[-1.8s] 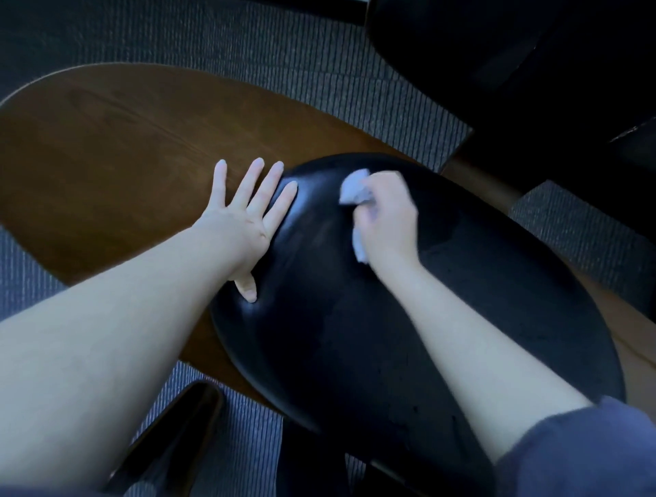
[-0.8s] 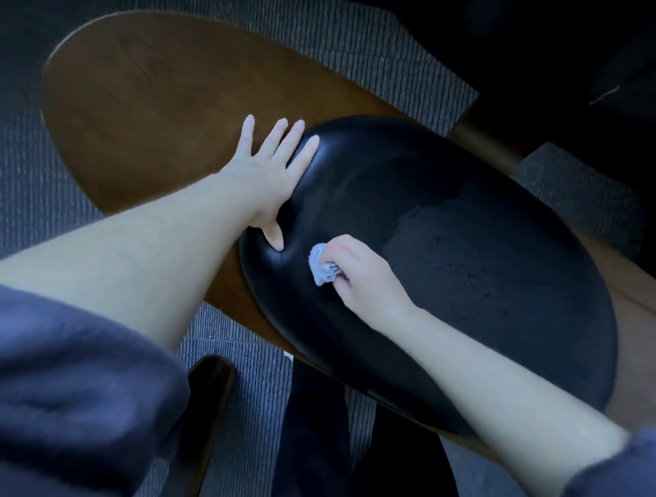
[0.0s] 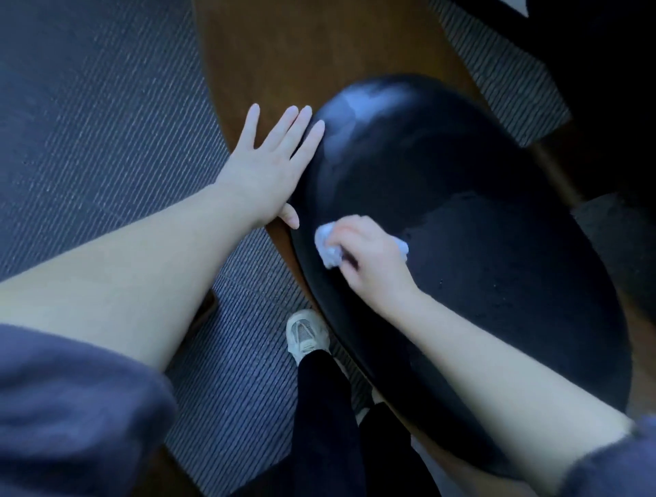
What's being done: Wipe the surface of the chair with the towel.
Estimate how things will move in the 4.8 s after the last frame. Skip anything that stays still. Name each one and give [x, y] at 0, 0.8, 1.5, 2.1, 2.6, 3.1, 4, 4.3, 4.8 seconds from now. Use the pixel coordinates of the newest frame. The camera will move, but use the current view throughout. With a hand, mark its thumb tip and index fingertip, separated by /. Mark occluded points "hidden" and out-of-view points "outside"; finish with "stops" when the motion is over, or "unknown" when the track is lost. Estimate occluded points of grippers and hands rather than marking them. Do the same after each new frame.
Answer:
small pale blue towel: [333, 245] [365, 305] [352, 284] [422, 212] [447, 209] [524, 167] [452, 135] [440, 112] [381, 181]
left hand: [301, 221]/[314, 119] [297, 238]/[300, 147] [305, 253]/[302, 163] [343, 251]/[388, 151] [332, 240]/[393, 154] [341, 259]/[390, 147] [345, 256]/[391, 148] [346, 255]/[396, 145] [317, 245]/[333, 131]
right hand: [353, 251]/[338, 255] [347, 312]/[344, 330] [365, 285]/[353, 297] [430, 225]/[418, 223] [463, 222]/[451, 217] [531, 186]/[523, 173] [464, 155]/[453, 145] [443, 135]/[433, 126] [402, 192]/[388, 186]

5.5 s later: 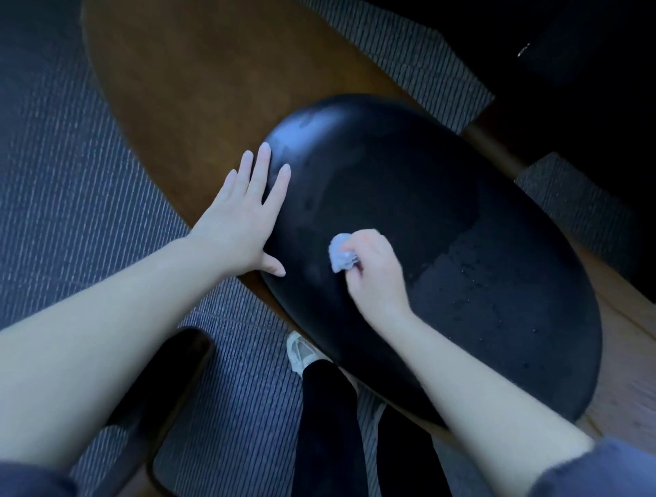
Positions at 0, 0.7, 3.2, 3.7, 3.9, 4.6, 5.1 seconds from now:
small pale blue towel: [343, 252] [353, 357] hidden hidden [384, 246] [450, 193] [503, 178]
left hand: [288, 273]/[282, 161] [296, 310]/[288, 233] unknown
right hand: [359, 266]/[349, 264] [370, 355]/[355, 362] unknown

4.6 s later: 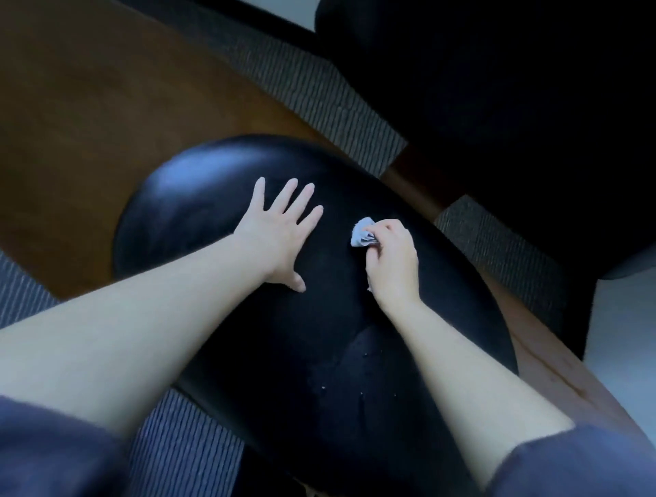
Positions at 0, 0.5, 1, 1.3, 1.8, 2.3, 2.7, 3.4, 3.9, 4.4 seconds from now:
small pale blue towel: [364, 234] [420, 218] [439, 233] [374, 177] [356, 168] [384, 250] [382, 274] [331, 328] [278, 398] [279, 450]
left hand: [306, 285]/[319, 200] [312, 288]/[333, 189] [314, 287]/[332, 189] [313, 287]/[330, 189] [312, 288]/[333, 192] [312, 287]/[334, 190] [312, 284]/[337, 190] [259, 345]/[266, 270] [221, 375]/[215, 307] [202, 381]/[148, 328]
right hand: [381, 246]/[363, 235] [432, 229]/[422, 213] [454, 246]/[445, 233] [387, 192]/[375, 176] [368, 184]/[356, 168] [399, 259]/[383, 253] [401, 288]/[384, 287] [351, 344]/[330, 341] [307, 401]/[283, 411] [300, 437]/[284, 455]

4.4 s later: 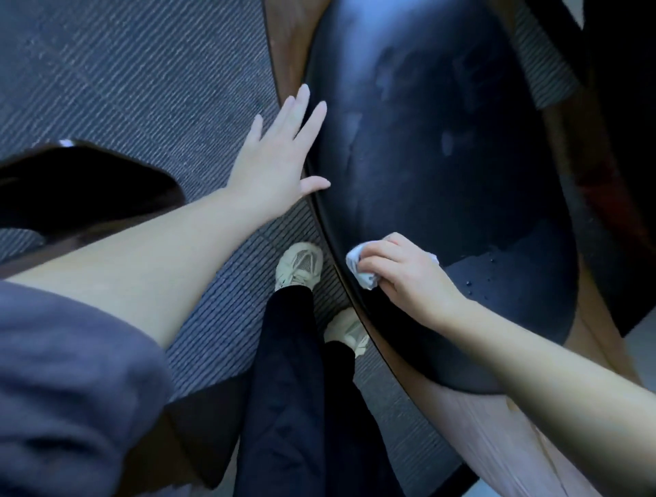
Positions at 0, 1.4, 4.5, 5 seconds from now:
small pale blue towel: [363, 265] [360, 113] hidden [438, 249]
right hand: [385, 265]/[366, 270] [378, 134]/[362, 126] unknown

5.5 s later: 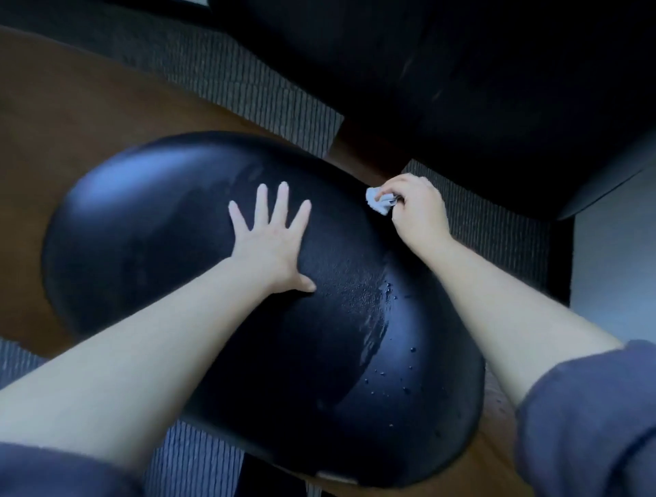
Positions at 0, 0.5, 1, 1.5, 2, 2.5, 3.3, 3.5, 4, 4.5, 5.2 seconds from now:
small pale blue towel: [381, 200] [420, 234] [438, 248] [394, 248] [385, 255] [344, 376] [345, 443] [324, 439] [270, 444] [248, 431] [168, 384]
left hand: [316, 286]/[305, 196] [341, 286]/[327, 195] [341, 286]/[327, 195] [339, 286]/[327, 197] [340, 282]/[323, 201] [290, 356]/[280, 286] [249, 437]/[221, 350] [248, 436]/[195, 360] [220, 428]/[169, 370] [184, 423]/[142, 378] [172, 412]/[96, 370]
right hand: [403, 202]/[377, 199] [443, 243]/[419, 230] [433, 262]/[414, 265] [409, 251]/[390, 249] [399, 261]/[382, 259] [337, 386]/[319, 398] [339, 459]/[331, 471] [313, 452]/[314, 470] [254, 472]/[265, 473] [233, 454]/[249, 453] [196, 378]/[176, 395]

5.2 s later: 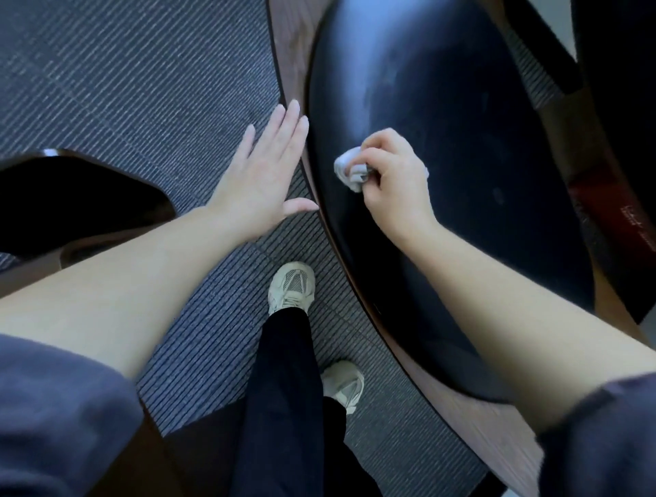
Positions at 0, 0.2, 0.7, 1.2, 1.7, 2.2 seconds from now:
small pale blue towel: [355, 169] [359, 209] [343, 142] [393, 225] [600, 248] [564, 282]
left hand: [315, 205]/[297, 119] [323, 208]/[298, 117] [322, 211]/[299, 121] [335, 222]/[356, 149] [497, 256]/[538, 205] [486, 261]/[532, 210]
right hand: [376, 183]/[356, 182] [376, 211]/[356, 216] [356, 152]/[342, 157] [411, 236]/[397, 234] [622, 263]/[599, 252] [571, 302]/[560, 292]

